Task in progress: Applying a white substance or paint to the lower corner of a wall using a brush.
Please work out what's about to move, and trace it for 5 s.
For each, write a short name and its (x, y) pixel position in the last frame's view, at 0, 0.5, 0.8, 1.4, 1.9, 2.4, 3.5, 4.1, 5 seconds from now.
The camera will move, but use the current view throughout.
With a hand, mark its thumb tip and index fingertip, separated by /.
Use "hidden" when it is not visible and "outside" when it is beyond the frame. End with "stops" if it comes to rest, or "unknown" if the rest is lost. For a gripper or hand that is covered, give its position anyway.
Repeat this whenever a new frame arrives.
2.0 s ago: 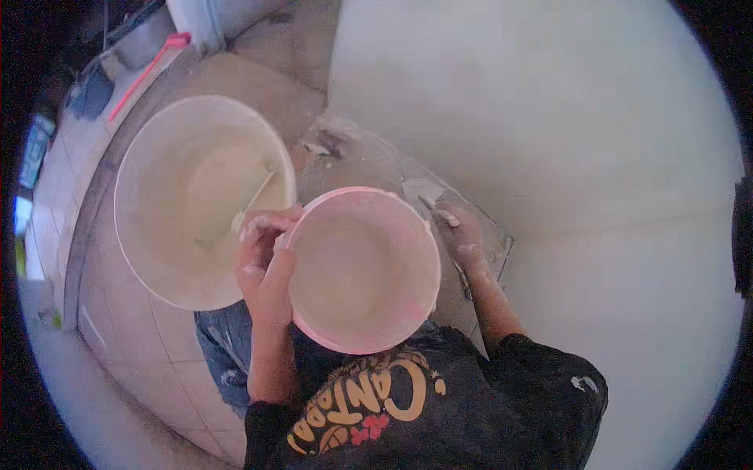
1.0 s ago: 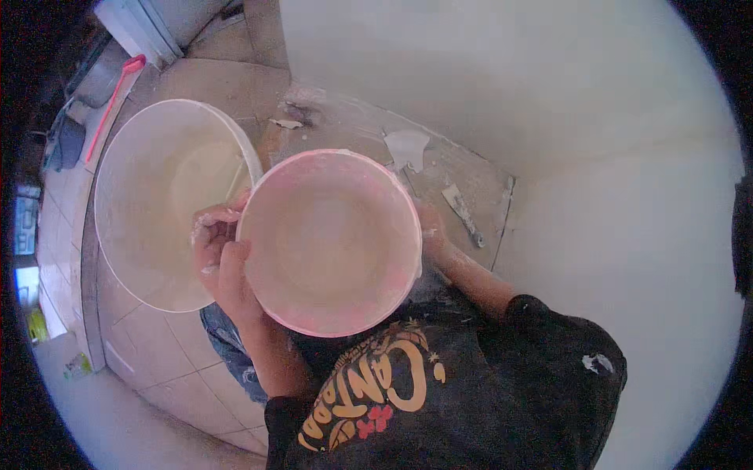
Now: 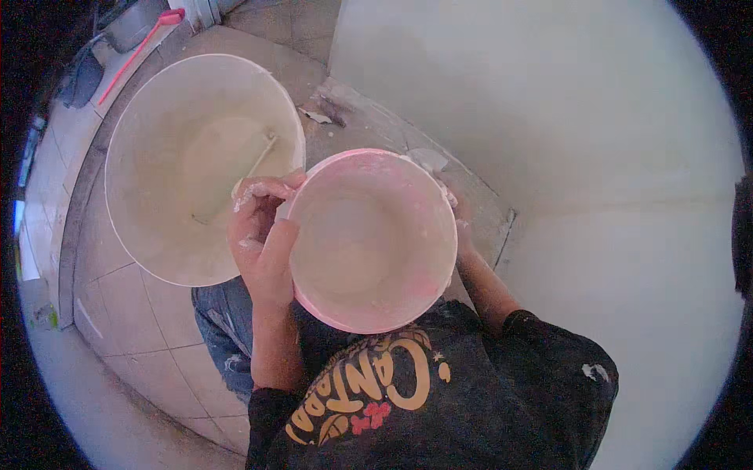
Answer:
small pink-rimmed paint bucket: (371, 241) (372, 239) (370, 241) (372, 243) (370, 257) (366, 258) (364, 234) (364, 244) (377, 214)
paintbrush with orange-tipped handle: hidden (475, 182) (504, 158) (520, 166) (480, 146) (450, 126) (430, 76) (400, 70) (665, 135)
left hand: (292, 218)/(288, 192) (289, 219)/(285, 189) (286, 222)/(282, 191) (287, 224)/(282, 194) (291, 225)/(287, 208) (312, 238)/(307, 209) (342, 202)/(320, 171) (347, 206)/(323, 171) (315, 193)/(305, 170)
right hand: (435, 190)/(436, 179) (488, 178)/(480, 182) (499, 177)/(503, 171) (503, 181)/(505, 175) (490, 164)/(489, 155) (452, 134)/(448, 126) (424, 82)/(424, 76) (388, 72)/(395, 71) (687, 190)/(680, 185)

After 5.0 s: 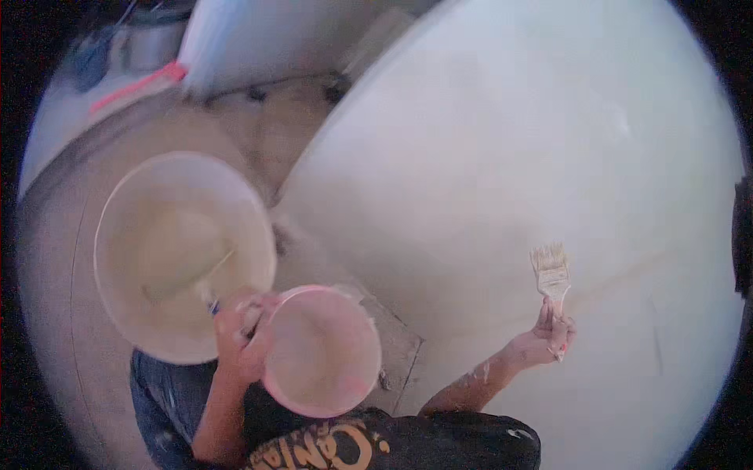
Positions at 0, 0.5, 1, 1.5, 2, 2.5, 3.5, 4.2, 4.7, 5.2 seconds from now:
small pink-rimmed paint bucket: (320, 351) (309, 326) (308, 331) (306, 332) (312, 331) (309, 333) (308, 333) (312, 332) (309, 333) (338, 323)
paintbrush with orange-tipped handle: (553, 286) (576, 313) (577, 329) (593, 339) (631, 315) (607, 420) (630, 370) (621, 288) (634, 374) (507, 307)
left hand: (274, 326)/(268, 305) (261, 306)/(261, 290) (261, 307)/(259, 293) (259, 308)/(257, 292) (263, 311)/(263, 293) (261, 313)/(261, 293) (262, 311)/(263, 292) (261, 311)/(262, 291) (260, 313)/(261, 293) (297, 294)/(296, 275)
right hand: (569, 321)/(564, 319) (577, 335)/(575, 336) (575, 338)/(568, 340) (582, 348)/(587, 342) (620, 315)/(622, 312) (597, 412)/(595, 411) (626, 373)/(624, 371) (624, 285)/(628, 279) (629, 327)/(638, 321) (541, 319)/(549, 313)

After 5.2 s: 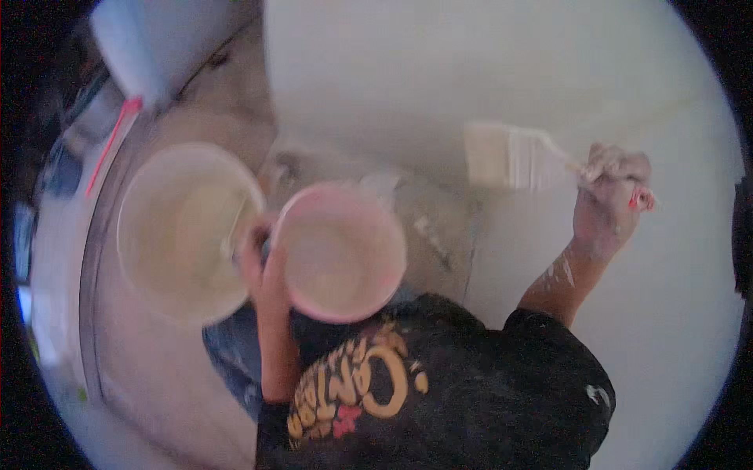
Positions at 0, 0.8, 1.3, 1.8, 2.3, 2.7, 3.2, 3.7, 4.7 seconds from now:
small pink-rimmed paint bucket: (340, 251) (381, 261) (380, 269) (354, 226) (363, 206) (374, 212) (389, 208) (395, 204) (413, 208)
paintbrush with orange-tipped handle: (541, 162) (352, 249) (358, 277) (397, 225) (416, 217) (442, 228) (462, 217) (476, 197) (478, 193)
left hand: (278, 242)/(273, 222) (351, 257)/(331, 220) (342, 272)/(317, 232) (291, 224)/(280, 210) (339, 202)/(326, 181) (351, 224)/(334, 190) (380, 216)/(360, 185) (396, 215)/(374, 181) (417, 222)/(398, 186)
right hand: (599, 173)/(608, 161) (370, 260)/(365, 256) (361, 286)/(357, 280) (466, 187)/(439, 198) (431, 239)/(441, 228) (472, 247)/(485, 244) (494, 216)/(510, 219) (505, 182)/(514, 180) (509, 180)/(507, 177)

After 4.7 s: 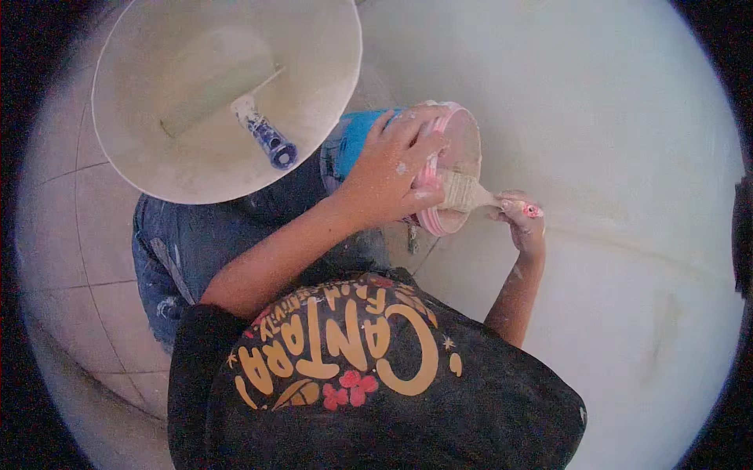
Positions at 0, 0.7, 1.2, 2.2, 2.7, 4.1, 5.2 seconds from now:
small pink-rimmed paint bucket: (441, 168) (403, 158) (409, 154) stops
paintbrush with orange-tipped handle: (476, 195) (646, 306) (674, 321) (630, 425) (671, 295) (660, 280) (718, 314)
left hand: (435, 182)/(444, 141) (411, 159)/(420, 116) (414, 148)/(416, 105) (409, 151)/(408, 120) (413, 150)/(408, 116) (411, 149)/(406, 110) (410, 148)/(408, 99)
right hand: (510, 202)/(507, 198) (652, 320)/(649, 324) (684, 335)/(678, 339) (643, 429)/(631, 429) (683, 309)/(680, 309) (668, 284)/(664, 288) (721, 324)/(718, 323)

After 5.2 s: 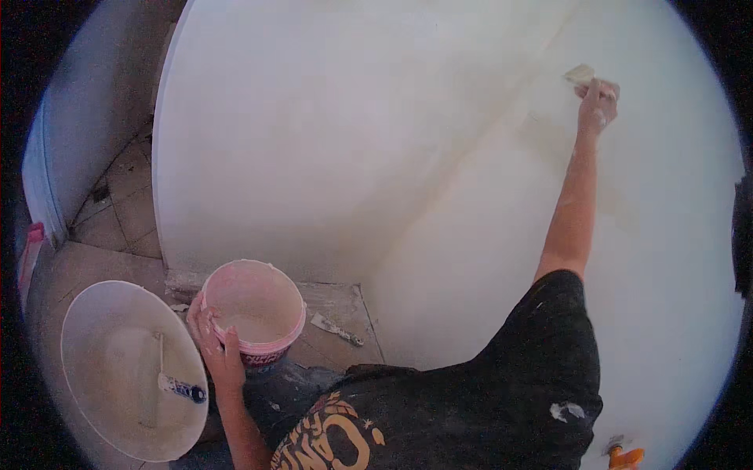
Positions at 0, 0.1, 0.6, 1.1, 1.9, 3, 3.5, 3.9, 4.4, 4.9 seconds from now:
small pink-rimmed paint bucket: (253, 313) (251, 314) (254, 312) (252, 309) (299, 310) (265, 310) (357, 276) (364, 289) stops
paintbrush with orange-tipped handle: (585, 79) (578, 70) (581, 70) (595, 77) (394, 220) (370, 275) (370, 275) (370, 275) hidden hidden
white rag-like scrap: hidden hidden hidden hidden hidden hidden (293, 286) (293, 286) (282, 290) (277, 287)
left hand: (231, 326)/(206, 298) (230, 328)/(205, 299) (231, 330)/(207, 299) (228, 328)/(210, 303) (285, 341)/(269, 316) (264, 324)/(213, 309) (352, 292)/(327, 272) (306, 386)/(296, 370) outside/(259, 464) outside
right hand: (592, 81)/(589, 85) (590, 67)/(587, 71) (592, 48)/(595, 49) (597, 53)/(601, 52) (428, 209)/(427, 211) (316, 283)/(300, 301) (377, 267)/(379, 271) (393, 273)/(399, 279) (279, 315)/(276, 303) (287, 286)/(281, 286)

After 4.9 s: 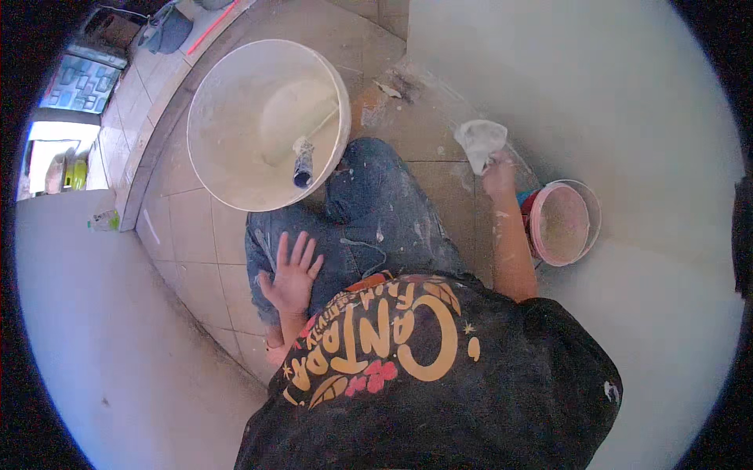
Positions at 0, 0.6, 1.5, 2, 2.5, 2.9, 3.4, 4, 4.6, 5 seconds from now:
paint-stained putty knife: (503, 239) (503, 239) (503, 239) (503, 239) (503, 239) (505, 254) (489, 257) (450, 133) (456, 177) (454, 158)
white rag-like scrap: (480, 141) (478, 159) (472, 133) (454, 158) stops
left hand: (258, 272)/(283, 233) (246, 262)/(273, 229) unknown
right hand: (493, 150)/(489, 145) (497, 158)/(490, 151) (468, 137)/(482, 128) (450, 134)/(462, 126) (425, 176)/(433, 165) (499, 269)/(503, 269) (482, 267)/(487, 273) (459, 165)/(464, 152) (463, 190)/(466, 181) (458, 180)/(462, 175)

